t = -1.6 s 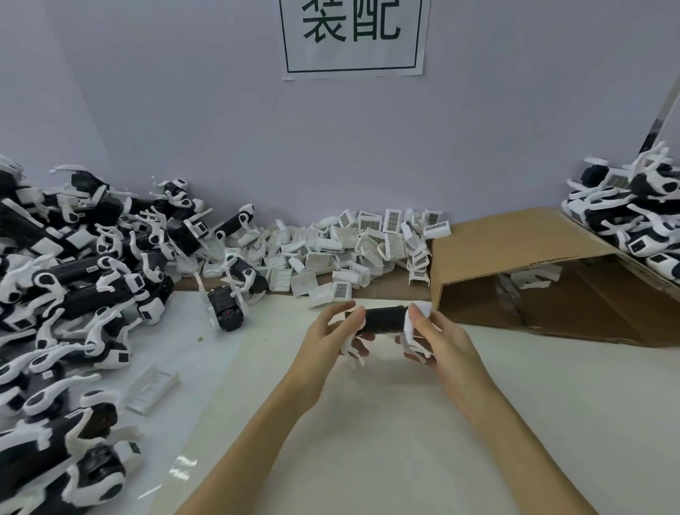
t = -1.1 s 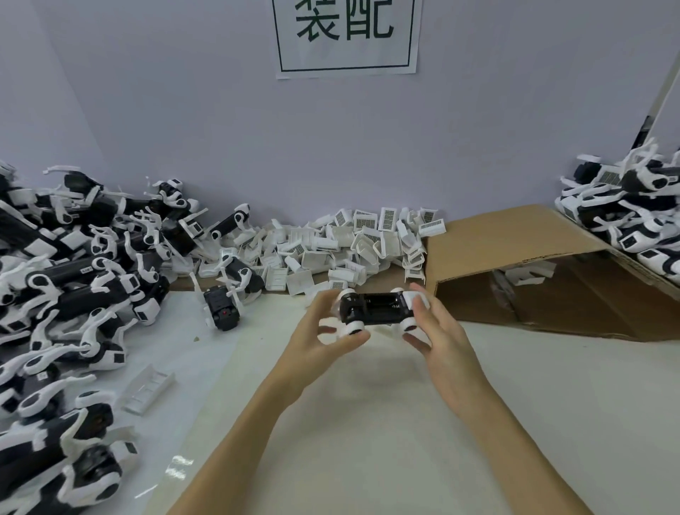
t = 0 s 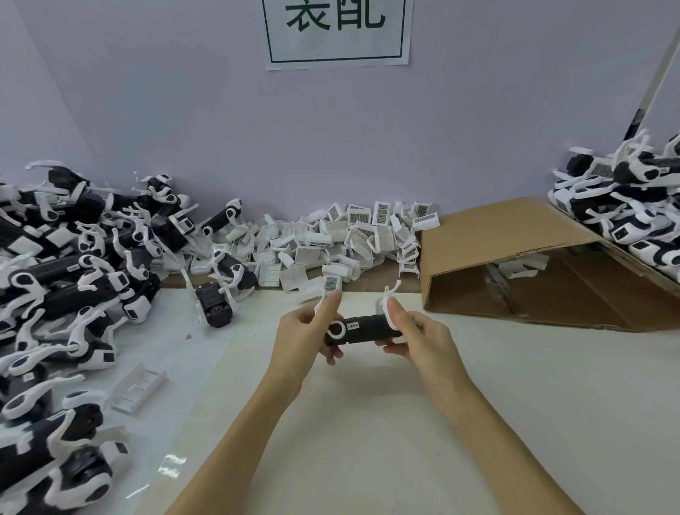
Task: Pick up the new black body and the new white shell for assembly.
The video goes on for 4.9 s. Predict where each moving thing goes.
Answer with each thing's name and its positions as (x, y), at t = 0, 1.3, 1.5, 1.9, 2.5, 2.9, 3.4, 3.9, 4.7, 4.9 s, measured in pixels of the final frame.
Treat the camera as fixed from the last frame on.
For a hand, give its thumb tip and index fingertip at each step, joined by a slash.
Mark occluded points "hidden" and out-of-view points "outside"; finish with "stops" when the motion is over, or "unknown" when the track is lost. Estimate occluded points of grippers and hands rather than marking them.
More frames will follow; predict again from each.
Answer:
black and white robot dog body: (364, 329) (356, 310) (373, 300) (364, 311) (325, 296) (338, 313) (369, 336) (367, 337) (370, 336) (373, 338)
white shell with grille pattern: hidden hidden hidden hidden (384, 311) (393, 337) (411, 319) (376, 321) (410, 321) (422, 309)
left hand: (340, 291)/(343, 318) (325, 289)/(331, 285) (331, 287)/(332, 282) (343, 294)/(347, 292) (297, 283)/(306, 289) (319, 290)/(320, 295) (346, 301)/(356, 312) (345, 301)/(351, 315) (345, 301)/(357, 313) (347, 301)/(359, 311)
right hand: (392, 299)/(380, 319) (367, 318)/(375, 306) (391, 301)/(403, 290) (384, 311)/(375, 311) (378, 333)/(372, 309) (370, 344)/(386, 329) (421, 290)/(390, 312) (379, 311)/(367, 303) (405, 297)/(393, 307) (399, 303)/(395, 309)

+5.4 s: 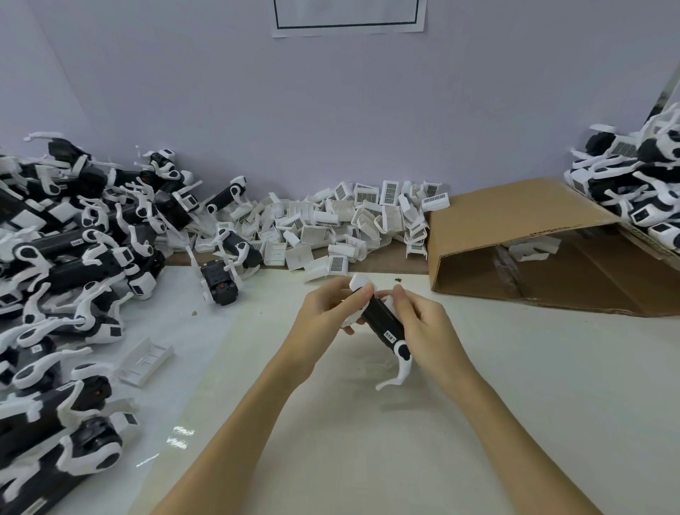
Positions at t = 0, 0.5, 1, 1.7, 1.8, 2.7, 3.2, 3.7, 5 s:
black and white robot dog body: (384, 322) (390, 321) (375, 315) (380, 308) (374, 301) (374, 311) (363, 309) (384, 301) (383, 268)
white shell with grille pattern: (391, 305) (397, 303) (382, 303) (387, 300) (381, 293) (377, 314) (370, 306) (394, 295) (389, 255)
left hand: (371, 284)/(363, 297) (375, 284)/(377, 291) (369, 282)/(370, 286) (372, 282)/(373, 284) (360, 274)/(362, 279) (371, 324)/(367, 298) (355, 284)/(355, 301) (377, 297)/(357, 295) (282, 257)/(320, 267)
right hand: (396, 286)/(374, 298) (406, 278)/(390, 292) (365, 325)/(374, 278) (365, 319)/(380, 280) (368, 317)/(383, 286) (373, 327)/(382, 303) (371, 326)/(376, 288) (383, 315)/(385, 290) (412, 253)/(389, 281)

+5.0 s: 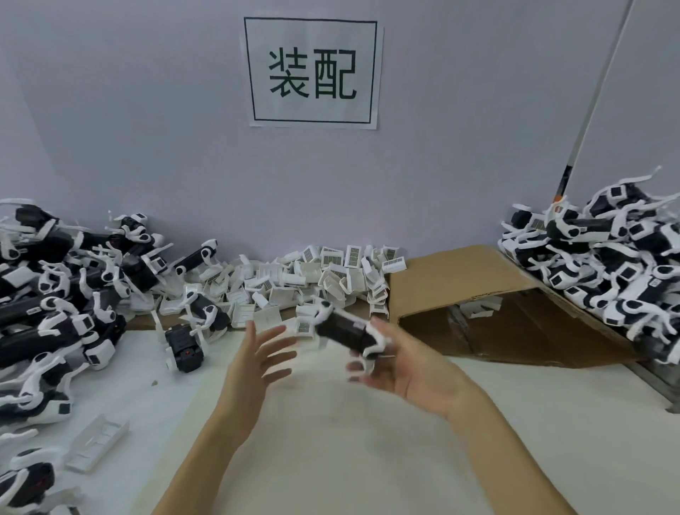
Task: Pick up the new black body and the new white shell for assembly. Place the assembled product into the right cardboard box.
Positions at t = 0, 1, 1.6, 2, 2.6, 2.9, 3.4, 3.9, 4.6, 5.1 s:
black and white robot dog body: (184, 347) (182, 332) (334, 343) (340, 350) (336, 354) (335, 348) (333, 366) (339, 346) (344, 353) (328, 445)
left hand: (252, 322)/(288, 330) (214, 347)/(193, 325) (334, 354)/(323, 323) (319, 338)/(302, 325) (314, 339)/(309, 337) (291, 336)/(312, 323) (317, 345)/(304, 319) (311, 333)/(313, 312) (333, 378)/(321, 333) (318, 346)/(332, 367)
right hand: (371, 318)/(353, 344) (337, 355)/(320, 360) (367, 326)/(345, 335) (365, 338)/(346, 343) (362, 342)/(355, 337) (351, 359)/(355, 327) (357, 345)/(342, 362) (354, 351)/(358, 318) (359, 354)/(363, 317) (342, 368)/(331, 375)

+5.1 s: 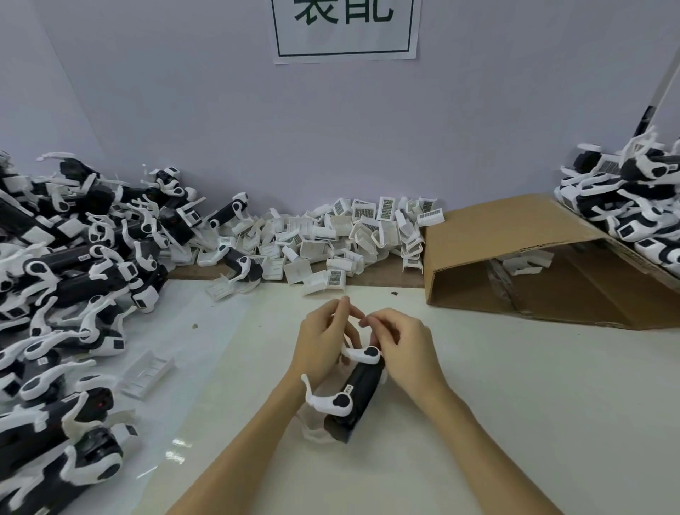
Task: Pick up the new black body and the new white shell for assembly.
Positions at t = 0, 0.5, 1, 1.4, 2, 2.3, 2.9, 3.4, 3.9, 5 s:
black and white robot dog body: (356, 391) (371, 350) (377, 302) (367, 310) (355, 303) (315, 325) (371, 305) (377, 312) (327, 300) (318, 290)
white shell with grille pattern: (314, 282) (314, 282) (314, 282) (314, 282) (314, 282) (314, 282) (314, 282) (314, 282) (314, 282) (391, 304)
left hand: (347, 297)/(362, 318) (368, 305)/(354, 321) (383, 319)/(368, 277) (341, 274)/(359, 282) (317, 269)/(337, 271) (239, 274)/(304, 301) (361, 300)/(350, 273) (387, 328)/(376, 278) (308, 281)/(309, 293) (296, 277)/(299, 294)
right hand: (373, 320)/(361, 326) (400, 290)/(395, 289) (367, 324)/(365, 292) (370, 327)/(362, 291) (363, 331)/(369, 296) (324, 365)/(334, 309) (397, 299)/(383, 287) (385, 330)/(379, 287) (361, 308)/(353, 290) (398, 306)/(407, 293)

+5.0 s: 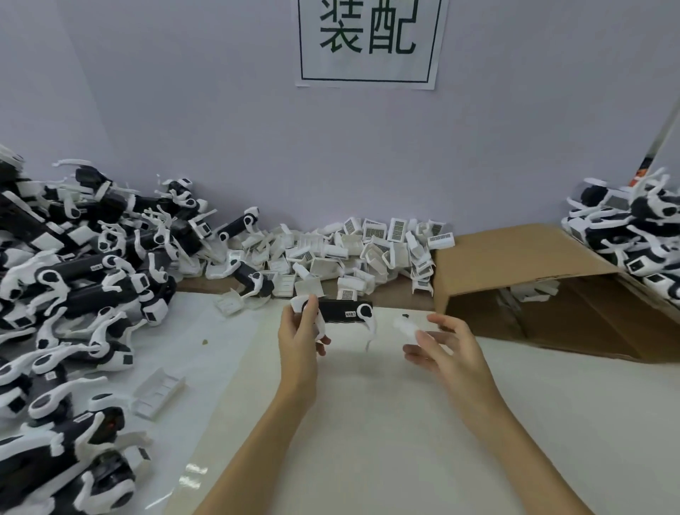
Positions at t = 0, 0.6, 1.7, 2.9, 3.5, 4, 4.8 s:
black and white robot dog body: (337, 311) (398, 348) (394, 348) (393, 348) (396, 348) (396, 348) (390, 341)
white shell with grille pattern: (410, 329) (445, 329) (399, 336) (399, 337) (405, 340) (405, 341) (394, 347)
left hand: (317, 298)/(317, 314) (380, 324)/(378, 330) (384, 325)/(384, 328) (388, 326)/(382, 330) (398, 330)/(387, 331) (396, 329)/(389, 330) (391, 351)/(383, 320)
right hand: (416, 332)/(425, 318) (451, 311)/(436, 298) (391, 362)/(393, 318) (390, 361)/(394, 318) (394, 361)/(399, 321) (392, 360)/(395, 321) (394, 358)/(401, 328)

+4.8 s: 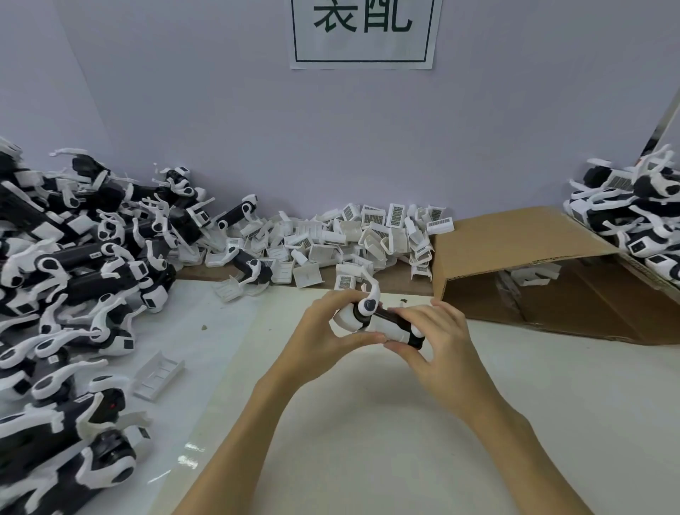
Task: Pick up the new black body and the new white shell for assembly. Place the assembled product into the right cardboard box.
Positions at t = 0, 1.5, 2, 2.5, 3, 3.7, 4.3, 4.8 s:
black and white robot dog body: (384, 323) (378, 320) (393, 322) (378, 318) (652, 125) (438, 268) stops
white shell with grille pattern: (388, 329) (388, 314) (384, 315) (381, 316) hidden hidden hidden hidden
black and white robot dog body: (252, 267) (252, 267) (252, 267) (252, 267) (252, 267) (251, 264) (314, 263) (385, 301)
left hand: (385, 332)/(377, 302) (404, 323)/(368, 312) (385, 300)/(382, 311) (364, 301)/(367, 296) (303, 275)/(343, 296) (281, 283)/(260, 254) (325, 269)/(318, 262) (361, 303)/(355, 297)
right hand: (388, 340)/(396, 311) (383, 340)/(391, 302) (393, 342)/(390, 305) (392, 336)/(382, 327) (590, 186)/(533, 192) (395, 301)/(370, 307) (398, 300)/(374, 306) (410, 295)/(398, 300)

